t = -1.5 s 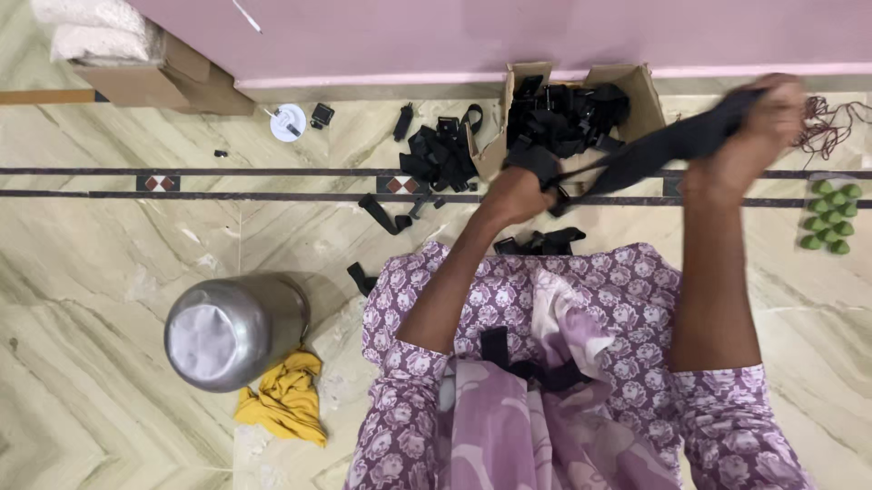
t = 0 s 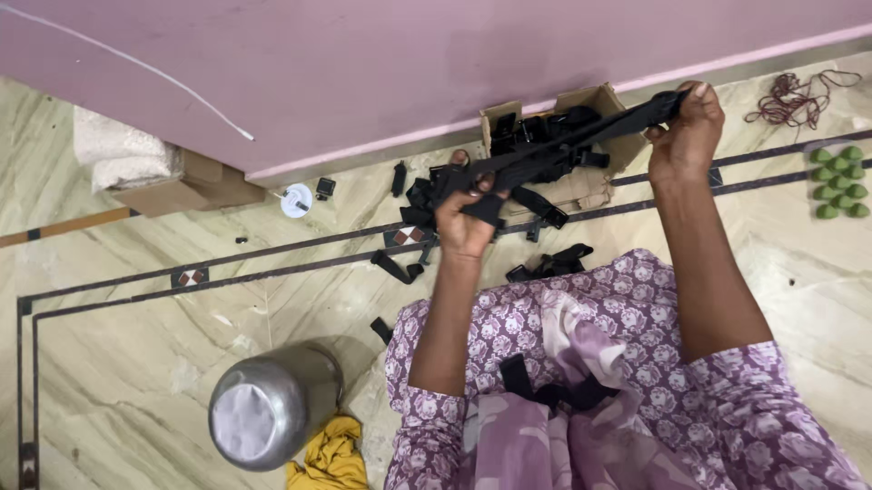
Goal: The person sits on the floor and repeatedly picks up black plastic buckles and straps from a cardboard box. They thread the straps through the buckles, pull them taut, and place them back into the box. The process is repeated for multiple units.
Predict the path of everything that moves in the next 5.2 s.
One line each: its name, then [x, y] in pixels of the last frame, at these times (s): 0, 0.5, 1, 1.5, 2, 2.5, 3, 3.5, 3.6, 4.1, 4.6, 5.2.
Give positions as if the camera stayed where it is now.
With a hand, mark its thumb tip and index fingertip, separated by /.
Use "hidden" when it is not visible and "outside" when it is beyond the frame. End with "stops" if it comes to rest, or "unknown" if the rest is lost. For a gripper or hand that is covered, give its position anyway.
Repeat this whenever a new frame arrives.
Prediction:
black elastic strap with buckles: [552, 152] [519, 162] [493, 160] [499, 158] [517, 144] [535, 143] [532, 172] [510, 187] [512, 189] [501, 188] stops
left hand: [475, 198]/[462, 157] [452, 180]/[447, 167] [411, 178]/[398, 159] [423, 187]/[415, 163] [408, 176]/[433, 158] [394, 172]/[442, 155] [454, 169]/[451, 172] [543, 204]/[520, 164] [543, 208]/[524, 168] [535, 203]/[507, 164] [534, 202]/[512, 160] [533, 209]/[512, 167]
right hand: [705, 80]/[681, 99] [668, 78]/[655, 95] [629, 118]/[634, 95] [628, 106]/[625, 77] [638, 107]/[637, 93] [662, 78]/[657, 75] [615, 107]/[622, 107] [539, 167]/[536, 159] [538, 165]/[535, 158] [533, 176]/[528, 168] [523, 180]/[523, 169] [529, 188]/[526, 180]

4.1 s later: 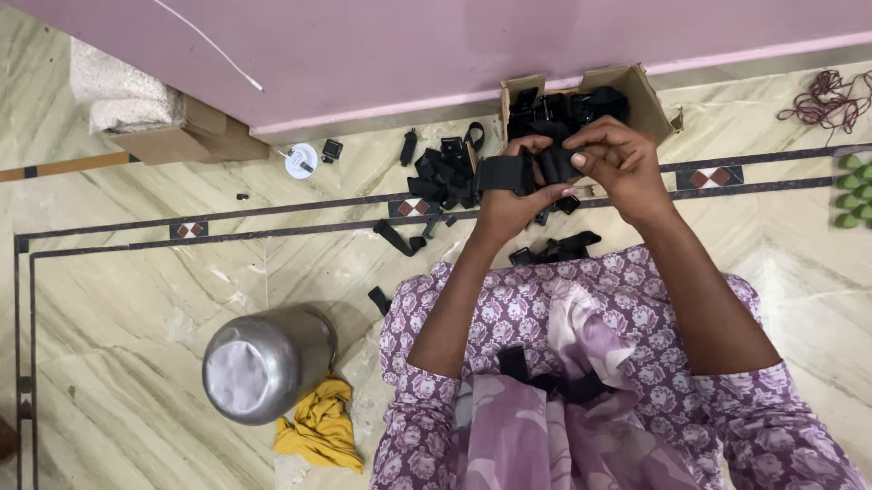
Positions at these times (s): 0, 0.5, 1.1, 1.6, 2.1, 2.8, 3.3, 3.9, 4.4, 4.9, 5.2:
black elastic strap with buckles: [538, 169] [535, 169] [534, 175] [532, 175] [528, 172] [528, 170] [533, 165] [527, 174] [528, 174] [521, 174] [521, 176]
left hand: [573, 189]/[548, 143] [574, 187]/[555, 140] [570, 195]/[554, 148] [566, 198]/[552, 149] [565, 192]/[547, 145] [565, 196]/[550, 149] [552, 171]/[553, 142] [551, 173]/[560, 162] [559, 176]/[556, 164] [547, 179]/[551, 158] [556, 189]/[553, 166]
right hand: [575, 160]/[571, 150] [563, 163]/[565, 150] [569, 172]/[568, 163] [566, 178]/[564, 166] [559, 171]/[564, 163] [555, 178]/[561, 171] [575, 161]/[565, 155] [561, 180]/[558, 169] [595, 154]/[592, 153] [554, 185]/[555, 173] [560, 189]/[563, 177]

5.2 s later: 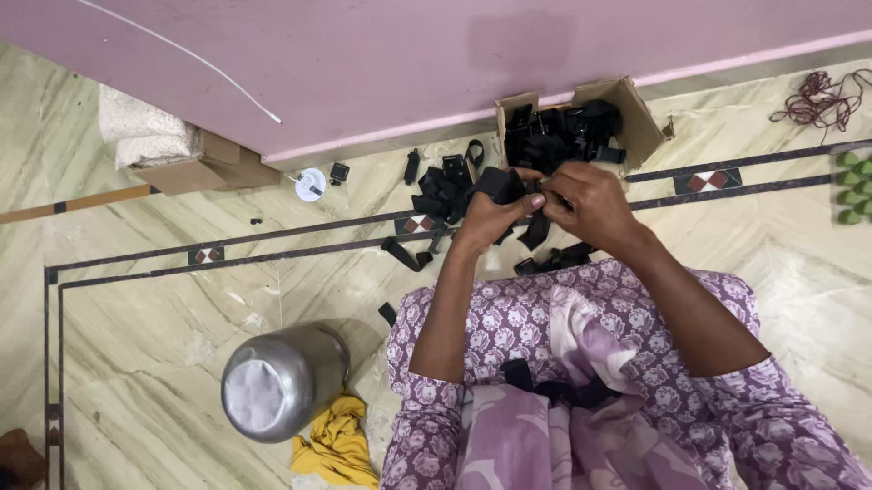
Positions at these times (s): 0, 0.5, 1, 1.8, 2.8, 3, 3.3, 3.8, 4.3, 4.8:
black elastic strap with buckles: [508, 189] [506, 186] [497, 192] [502, 195] [501, 192] [512, 193] [512, 194] [499, 190] [494, 170] [507, 201]
left hand: [542, 199]/[539, 178] [540, 198]/[534, 176] [529, 201]/[531, 191] [519, 195]/[525, 187] [534, 206]/[526, 194] [530, 207]/[522, 193] [523, 207]/[511, 191] [497, 171]/[487, 177] [468, 165]/[462, 159] [473, 164]/[476, 165]
right hand: [546, 199]/[547, 188] [583, 167]/[586, 168] [595, 145]/[596, 156] [577, 180]/[560, 139] [585, 154]/[576, 166] [616, 135]/[607, 152] [652, 134]/[638, 140] [521, 212]/[529, 188] [531, 227]/[522, 215] [535, 223]/[530, 222]

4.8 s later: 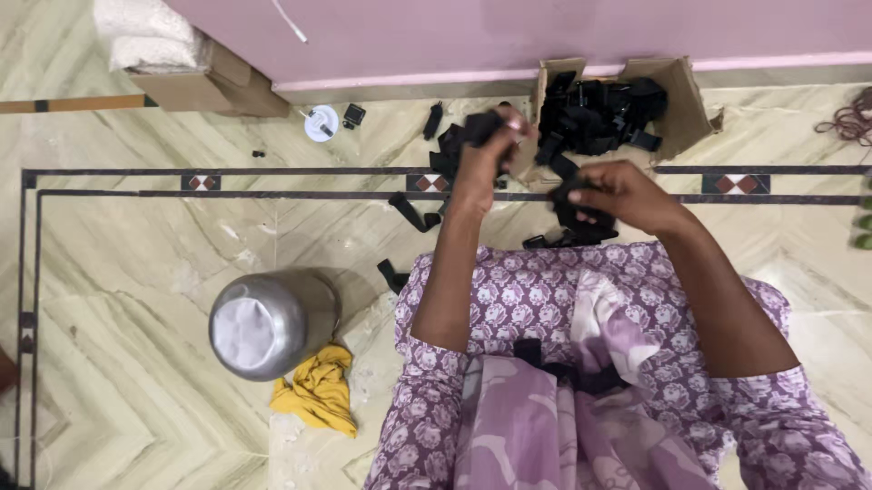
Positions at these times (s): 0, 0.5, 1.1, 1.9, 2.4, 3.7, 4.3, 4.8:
black elastic strap with buckles: [545, 170] [594, 154] [636, 168] [681, 192] [686, 199] [605, 183] [582, 149] [638, 157]
left hand: [516, 123]/[519, 125] [587, 168]/[589, 167] [614, 232]/[638, 200] [633, 276]/[638, 233] [658, 288]/[670, 246] [600, 158]/[591, 148] [576, 150]/[577, 138] [619, 227]/[627, 193]
right hand: [570, 199]/[563, 197] [621, 186]/[593, 131] [679, 156]/[658, 101] [777, 101]/[769, 107] [757, 103]/[764, 102] [637, 159]/[643, 142] [635, 146]/[635, 88] [692, 125]/[740, 41]

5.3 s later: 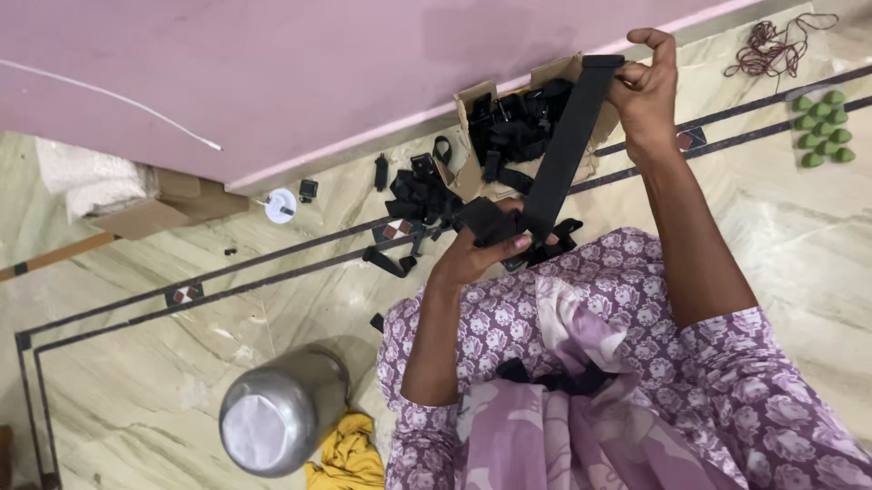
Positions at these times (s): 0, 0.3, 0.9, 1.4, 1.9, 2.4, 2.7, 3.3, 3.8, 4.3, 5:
black elastic strap with buckles: [556, 170] [547, 154] [491, 186] [486, 189] [458, 193] [467, 184] [471, 182] [474, 176] [444, 194] [447, 164] [479, 149]
left hand: [526, 244]/[535, 218] [541, 210]/[533, 184] [446, 169]/[497, 164] [438, 171]/[488, 168] [386, 176]/[449, 175] [422, 173]/[459, 170] [424, 172]/[464, 172] [470, 177]/[476, 172] [441, 197]/[426, 163] [374, 182]/[353, 155] [402, 171]/[402, 165]
right hand: [601, 77]/[631, 35] [580, 88]/[584, 60] [509, 153]/[497, 138] [502, 194]/[477, 149] [504, 223]/[475, 186] [487, 191]/[484, 140] [492, 184]/[496, 170] [496, 167]/[499, 160] [481, 230]/[469, 204] [528, 167]/[513, 143] [555, 121]/[547, 109]

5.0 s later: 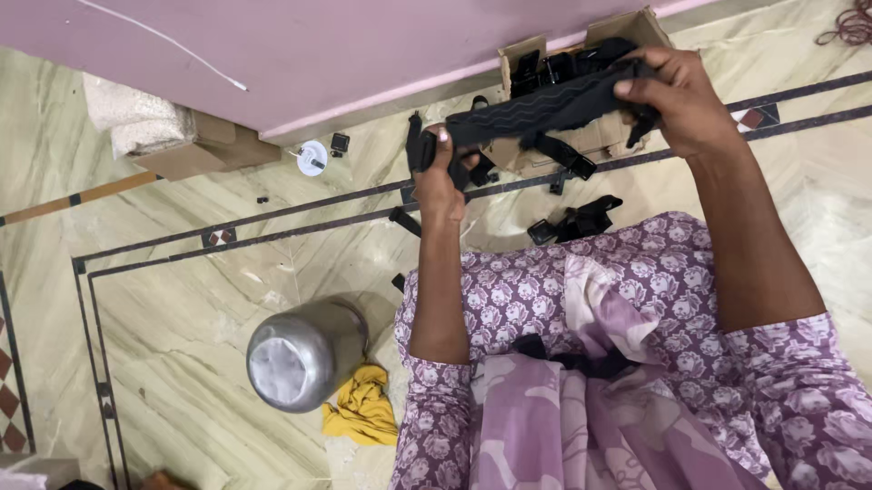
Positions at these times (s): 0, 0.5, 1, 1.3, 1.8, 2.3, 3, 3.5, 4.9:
black elastic strap with buckles: [531, 116] [573, 135] [559, 130] [580, 159] [570, 124] [549, 132] [514, 147] [527, 163] [531, 148]
left hand: [447, 134]/[447, 128] [506, 163]/[506, 154] [560, 156]/[554, 121] [579, 200]/[570, 162] [508, 159]/[500, 150] [467, 142]/[462, 138] [489, 152]/[488, 141] [541, 163]/[538, 148] [507, 135]/[524, 152]
right hand: [622, 88]/[614, 74] [664, 51]/[652, 52] [592, 107]/[583, 106] [599, 124]/[611, 101] [647, 85]/[635, 58] [637, 75]/[635, 80] [590, 131]/[583, 111] [544, 161]/[535, 147] [550, 136]/[557, 119]

